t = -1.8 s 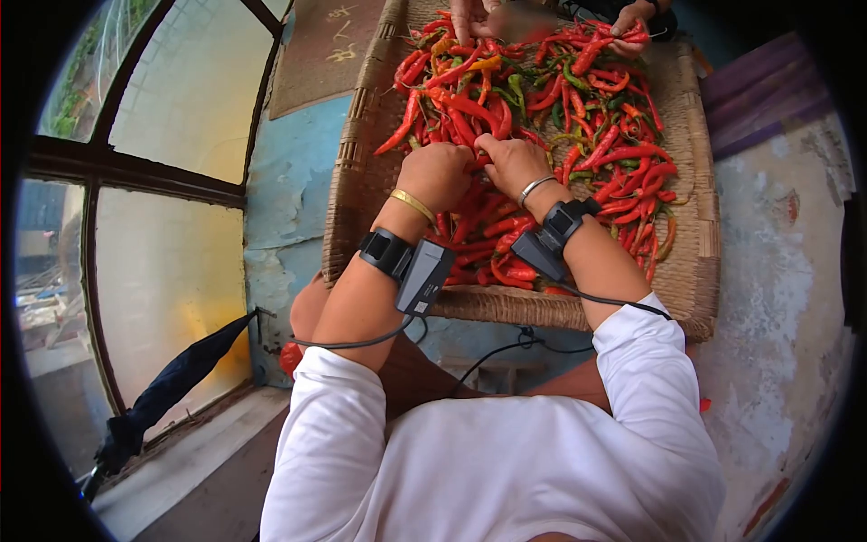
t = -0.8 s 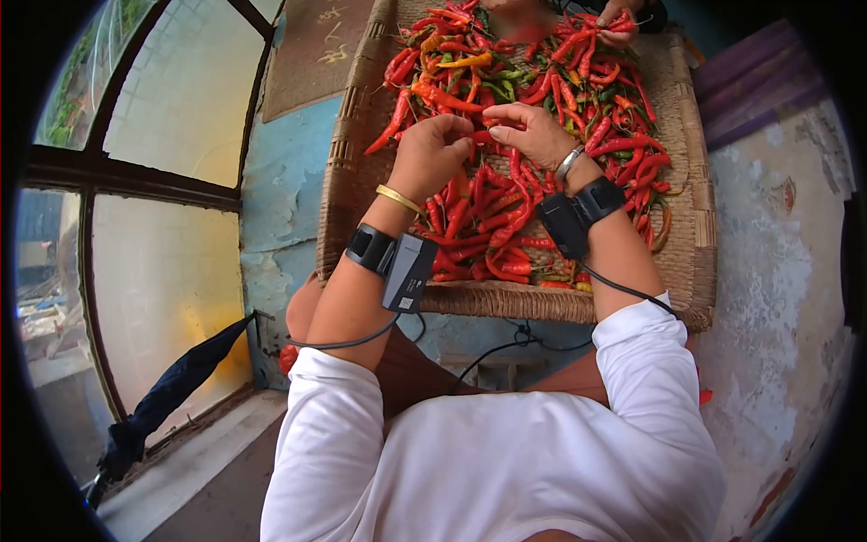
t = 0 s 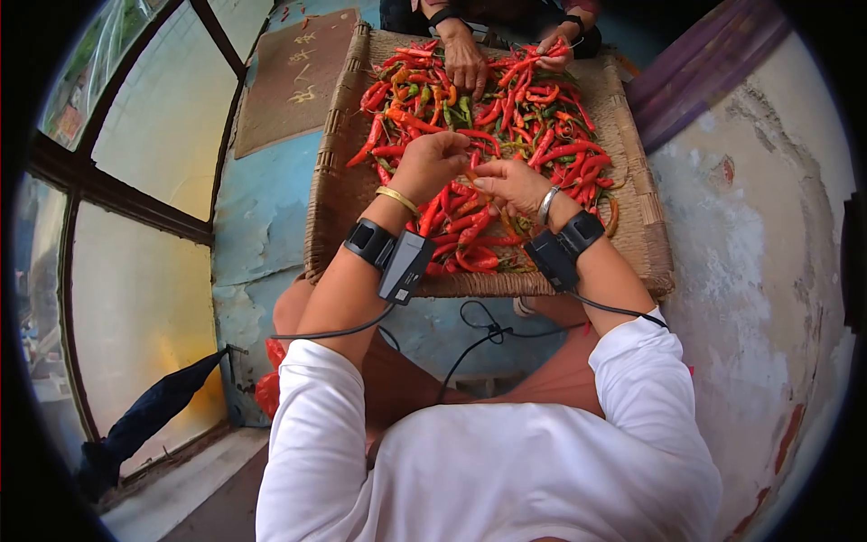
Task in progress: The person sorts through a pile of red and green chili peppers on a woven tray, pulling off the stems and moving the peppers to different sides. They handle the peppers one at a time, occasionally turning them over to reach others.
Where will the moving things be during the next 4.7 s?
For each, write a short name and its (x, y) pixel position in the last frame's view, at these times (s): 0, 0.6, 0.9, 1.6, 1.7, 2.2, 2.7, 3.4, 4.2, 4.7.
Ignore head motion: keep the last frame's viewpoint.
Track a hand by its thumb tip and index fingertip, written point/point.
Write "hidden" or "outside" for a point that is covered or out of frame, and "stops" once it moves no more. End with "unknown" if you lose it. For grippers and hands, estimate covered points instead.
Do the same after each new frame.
straight orange chili pepper: (469, 176) (487, 142) stops
curved green chili pepper: hidden (442, 137) (442, 137) (442, 137) (442, 137) (442, 137) (442, 137) (408, 128) stops
thick red chili pepper: hidden hidden hidden hidden hidden hidden (461, 201) (497, 159) (501, 124) (492, 115)
left hand: (461, 159)/(466, 144) (456, 198)/(448, 186) (450, 212)/(445, 197) (449, 206)/(435, 194) (449, 204)/(437, 195) (467, 165)/(452, 167) (452, 220)/(437, 209) (449, 143)/(445, 155) (463, 215)/(457, 209) (454, 219)/(456, 209)
right hand: (478, 174)/(477, 179) (493, 207)/(488, 191) (495, 224)/(487, 211) (516, 133)/(519, 124) (488, 166)/(485, 157) (494, 180)/(495, 173) (480, 212)/(476, 202) (508, 176)/(508, 176) (506, 139)/(501, 142) (481, 205)/(477, 194)

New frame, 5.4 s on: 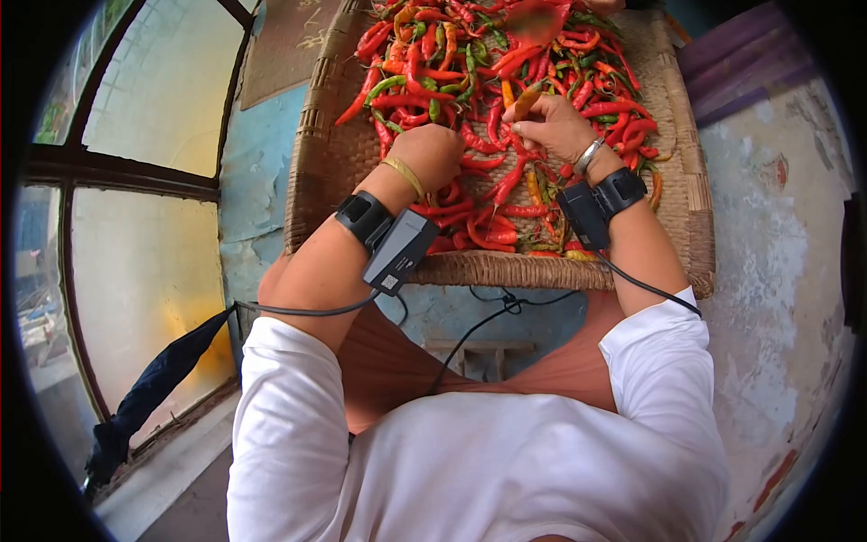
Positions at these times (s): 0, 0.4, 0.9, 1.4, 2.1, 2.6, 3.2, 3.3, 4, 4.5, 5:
brownish orange chili pepper: (527, 100) (546, 64) hidden hidden hidden hidden hidden hidden hidden hidden hidden
slender red chili pepper: hidden hidden hidden hidden hidden hidden (477, 138) (480, 117) hidden hidden hidden
left hand: (452, 167)/(448, 163) (456, 152)/(450, 146) (421, 143)/(406, 133) (418, 144)/(414, 143) (474, 94)/(489, 103) (438, 151)/(433, 144) (464, 140)/(454, 129) (452, 129)/(437, 120) (445, 179)/(430, 157) (441, 156)/(432, 155) (498, 148)/(493, 158)
right hand: (518, 127)/(507, 123) (516, 131)/(531, 133) (503, 155)/(517, 157) (553, 73)/(537, 66) (474, 146)/(468, 141) (550, 82)/(539, 86) (486, 161)/(492, 162) (495, 145)/(502, 150) (481, 196)/(468, 182) (466, 185)/(451, 158) (470, 150)/(470, 133)

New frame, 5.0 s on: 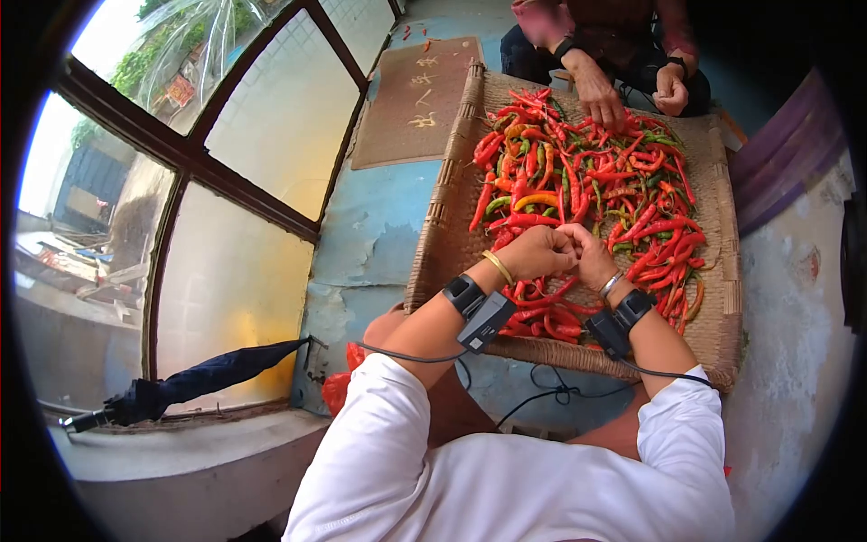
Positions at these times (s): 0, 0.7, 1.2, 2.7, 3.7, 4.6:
short green chili pepper: hidden hidden (552, 220) (552, 220) (578, 255) hidden
yellow-orange chili pepper: (536, 199) (536, 199) (536, 199) (536, 199) (536, 199) (566, 263)
left hand: (576, 261)/(571, 268) (529, 246)/(521, 234) (559, 262)/(546, 251) (555, 266)/(560, 263) (554, 248)/(565, 242) (550, 269)/(549, 262)
right hand: (554, 259)/(557, 245) (600, 224)/(596, 220) (571, 239)/(564, 243) (575, 232)/(573, 245) (577, 233)/(572, 233) (559, 243)/(557, 244)

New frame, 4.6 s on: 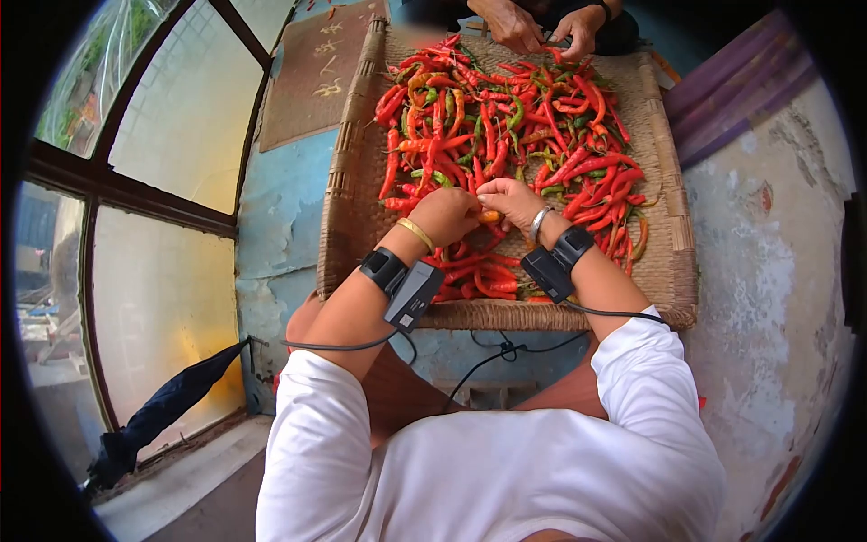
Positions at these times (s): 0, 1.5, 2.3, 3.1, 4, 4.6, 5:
light green chili pepper: (435, 176) (435, 176) (435, 176) (435, 176) (435, 176) (465, 194) (466, 196)
left hand: (472, 224)/(471, 217) (473, 225)/(470, 216) (473, 224)/(469, 218) (481, 223)/(470, 219) (469, 219)/(461, 219) (457, 185)/(455, 170) (446, 200)/(445, 184)
right hand: (479, 194)/(478, 195) (497, 185)/(495, 163) (534, 150)/(532, 130) (533, 145)/(526, 142) (527, 160)/(529, 165) (517, 180)/(513, 184) (512, 166)/(509, 160)

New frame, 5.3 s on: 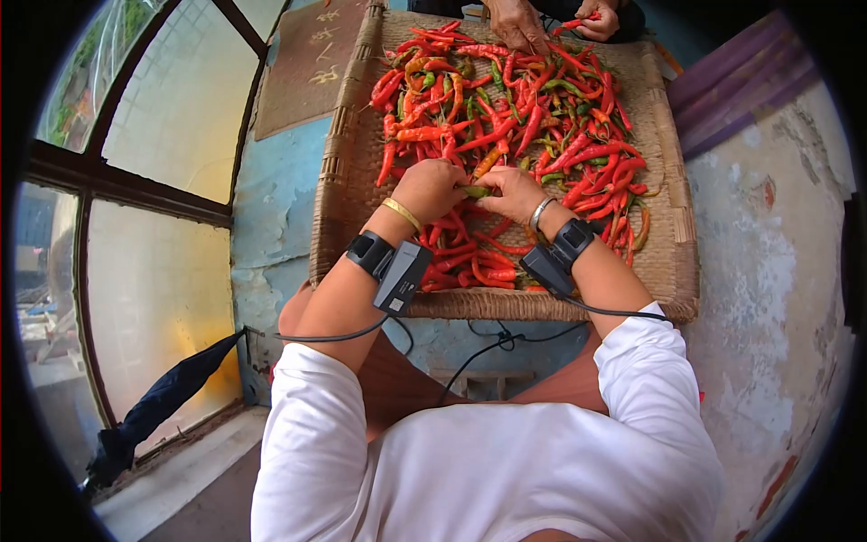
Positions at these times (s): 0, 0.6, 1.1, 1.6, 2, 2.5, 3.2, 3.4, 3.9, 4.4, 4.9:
light green chili pepper: (474, 191) (542, 90) (542, 90) (542, 90) (542, 90) hidden hidden hidden hidden hidden hidden
thick red chili pepper: hidden hidden hidden hidden hidden hidden hidden hidden hidden (451, 209) (491, 144)
left hand: (460, 193)/(457, 182) (494, 188)/(495, 180) (503, 216)/(509, 204) (433, 205)/(433, 188) (460, 213)/(464, 194) (468, 180)/(464, 168) (434, 184)/(422, 181) (429, 189)/(417, 186) (435, 199)/(435, 195) (465, 176)/(467, 168) (437, 159)/(430, 154)
right hand: (480, 199)/(479, 184) (502, 152)/(490, 172) (486, 181)/(478, 177) (501, 170)/(496, 165) (483, 209)/(478, 200) (535, 122)/(536, 115) (555, 106)/(539, 109) (456, 208)/(461, 195) (470, 217)/(470, 206) (549, 111)/(537, 112) (501, 160)/(500, 165)

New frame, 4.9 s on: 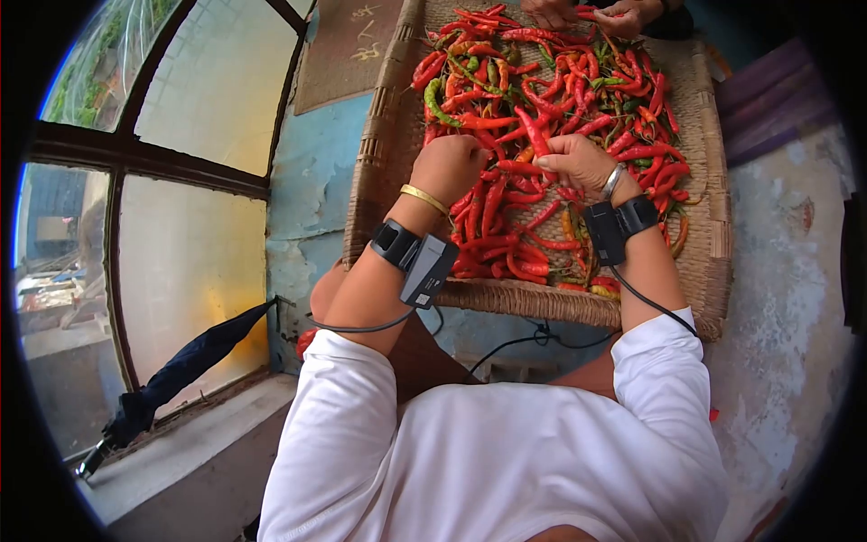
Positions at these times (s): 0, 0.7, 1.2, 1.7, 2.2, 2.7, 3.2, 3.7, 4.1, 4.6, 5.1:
long green chili pepper: hidden hidden hidden hidden hidden hidden (506, 113) (521, 140) (521, 140) (509, 158) (594, 83)
long red chili pepper: hidden hidden (499, 158) (559, 106) (543, 95) hidden hidden hidden hidden hidden hidden
left hand: (478, 147)/(471, 141) (473, 195)/(455, 191) (486, 143)/(480, 149) (476, 226)/(479, 226) (481, 217)/(476, 215) (479, 222)/(477, 221) (489, 146)/(484, 132) (482, 201)/(472, 193) (502, 177)/(502, 173) (462, 107)/(468, 107) (467, 110)/(473, 108)
right hand: (543, 153)/(542, 158) (508, 190)/(498, 181) (497, 174)/(496, 173) (571, 114)/(551, 117) (528, 157)/(522, 163) (502, 205)/(499, 192) (542, 155)/(543, 162) (523, 176)/(524, 161) (543, 165)/(547, 163) (524, 163)/(516, 138) (595, 85)/(582, 80)

